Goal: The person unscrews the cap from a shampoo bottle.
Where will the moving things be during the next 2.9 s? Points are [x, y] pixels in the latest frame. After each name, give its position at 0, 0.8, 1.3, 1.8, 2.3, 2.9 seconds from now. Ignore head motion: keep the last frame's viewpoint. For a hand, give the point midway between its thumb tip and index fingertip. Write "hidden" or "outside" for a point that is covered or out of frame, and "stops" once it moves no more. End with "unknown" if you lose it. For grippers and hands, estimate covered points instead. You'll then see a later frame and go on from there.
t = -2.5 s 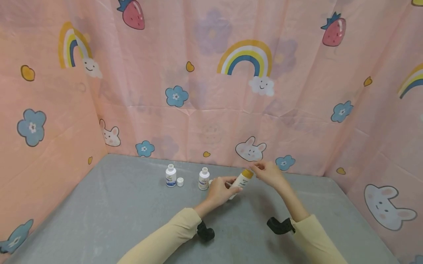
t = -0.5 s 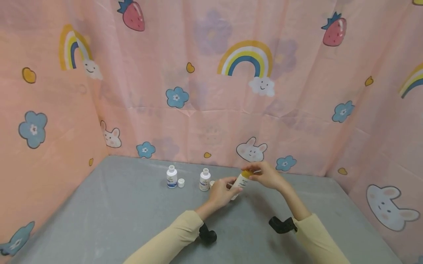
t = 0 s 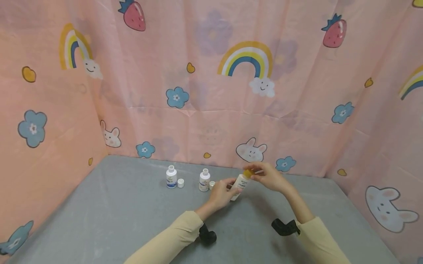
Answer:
yellow bottle cap: [248, 173] [252, 170] [254, 170] [256, 174] [256, 181] [252, 187]
left hand: [246, 183] [246, 180] [245, 180] [242, 180] [238, 183] [232, 186]
right hand: [252, 172] [256, 170] [257, 170] [258, 174] [260, 179] [257, 186]

